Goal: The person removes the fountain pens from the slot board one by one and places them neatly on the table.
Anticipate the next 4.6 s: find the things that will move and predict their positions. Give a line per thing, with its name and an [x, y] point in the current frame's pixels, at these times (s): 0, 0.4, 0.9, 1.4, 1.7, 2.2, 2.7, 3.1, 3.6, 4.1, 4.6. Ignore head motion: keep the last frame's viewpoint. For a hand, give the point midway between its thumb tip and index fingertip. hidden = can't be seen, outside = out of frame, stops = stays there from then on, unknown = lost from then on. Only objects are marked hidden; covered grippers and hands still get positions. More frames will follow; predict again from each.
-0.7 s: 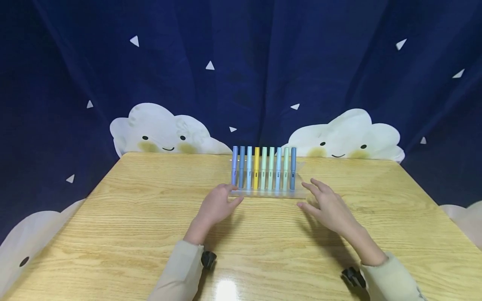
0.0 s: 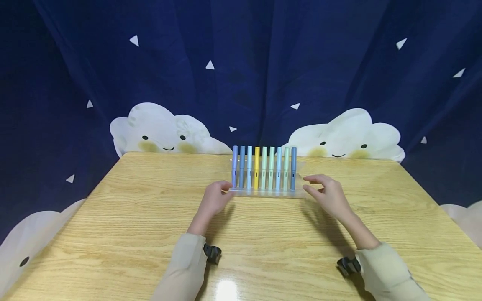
dark blue fountain pen: [293, 169] [293, 169] [293, 169] [293, 169] [293, 169] [293, 169] [293, 168] [295, 167] [299, 164] [307, 163] [311, 169]
right hand: [306, 182] [305, 180] [303, 175] [300, 169] [298, 169] [295, 168] [294, 168] [295, 166] [300, 161] [307, 160] [312, 163]

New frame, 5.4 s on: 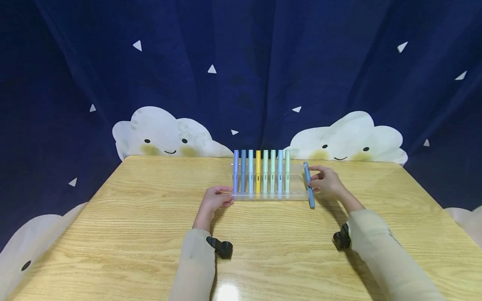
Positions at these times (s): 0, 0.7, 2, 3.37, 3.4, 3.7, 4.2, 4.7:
right hand: [311, 176] [307, 182] [307, 175] [289, 174] [289, 174] [289, 173] [290, 172] [292, 167]

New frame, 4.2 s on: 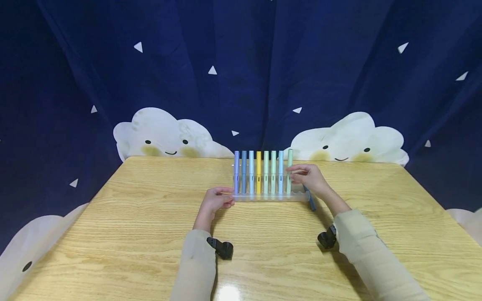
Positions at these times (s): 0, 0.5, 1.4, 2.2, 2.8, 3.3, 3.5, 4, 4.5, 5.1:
pale green fountain pen: [289, 171] [291, 169] [302, 169] [315, 172] [319, 180] [316, 186] [316, 189] [315, 192] stops
right hand: [291, 173] [293, 168] [303, 167] [315, 169] [320, 176] [316, 182] [316, 183] [315, 186] [315, 184] [314, 177]

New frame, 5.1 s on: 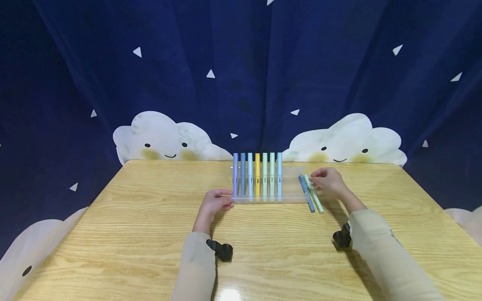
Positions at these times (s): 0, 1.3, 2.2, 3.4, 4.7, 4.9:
light blue fountain pen: [279, 175] [279, 175] [280, 175] [281, 173] [296, 173] [299, 173]
right hand: [313, 178] [289, 175] [280, 175] [282, 171] [296, 169] [299, 169]

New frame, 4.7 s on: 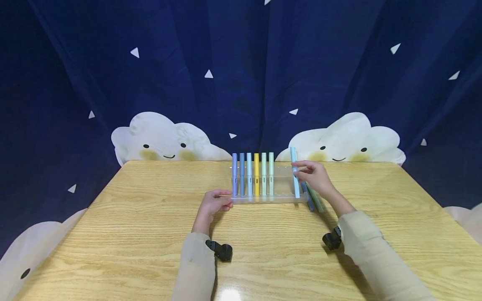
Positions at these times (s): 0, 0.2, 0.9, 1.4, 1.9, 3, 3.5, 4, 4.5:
light blue fountain pen: [295, 172] [298, 173] [311, 176] [318, 180] [320, 187] [319, 193] stops
right hand: [296, 168] [298, 169] [311, 171] [318, 175] [321, 181] [317, 188] [320, 185] [319, 181] [311, 180]

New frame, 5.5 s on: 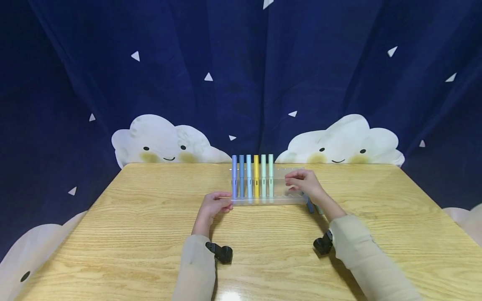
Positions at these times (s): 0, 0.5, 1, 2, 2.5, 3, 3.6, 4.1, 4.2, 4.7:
mint green fountain pen: [271, 176] [271, 176] [271, 176] [273, 174] [278, 171] [285, 174] [294, 177] [304, 178] [306, 179] [315, 180]
right hand: [288, 179] [277, 179] [271, 178] [274, 174] [279, 172] [286, 173] [295, 174] [304, 175] [306, 175] [316, 177]

